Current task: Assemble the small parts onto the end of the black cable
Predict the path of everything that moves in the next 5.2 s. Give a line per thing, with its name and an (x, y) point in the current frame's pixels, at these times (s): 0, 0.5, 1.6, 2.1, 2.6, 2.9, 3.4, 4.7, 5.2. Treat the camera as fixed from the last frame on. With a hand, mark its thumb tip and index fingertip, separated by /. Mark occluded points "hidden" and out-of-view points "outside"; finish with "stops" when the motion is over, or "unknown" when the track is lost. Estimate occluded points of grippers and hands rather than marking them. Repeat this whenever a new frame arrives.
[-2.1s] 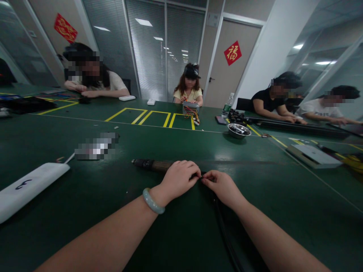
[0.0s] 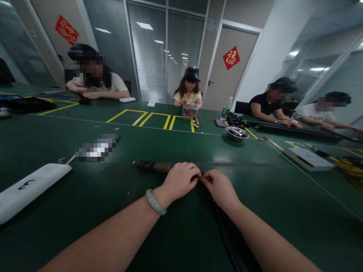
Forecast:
black and brown cylindrical tool with attached black cable: (167, 168) (168, 167) hidden hidden hidden (240, 162) (165, 169) (164, 170) (161, 168)
left hand: (169, 178)/(172, 177) (170, 179)/(176, 170) (173, 187)/(175, 173) (172, 187)/(174, 173) (173, 187)/(172, 164) (173, 181)/(174, 158) (168, 168)/(172, 159) (167, 180)/(171, 175) (165, 177)/(167, 174)

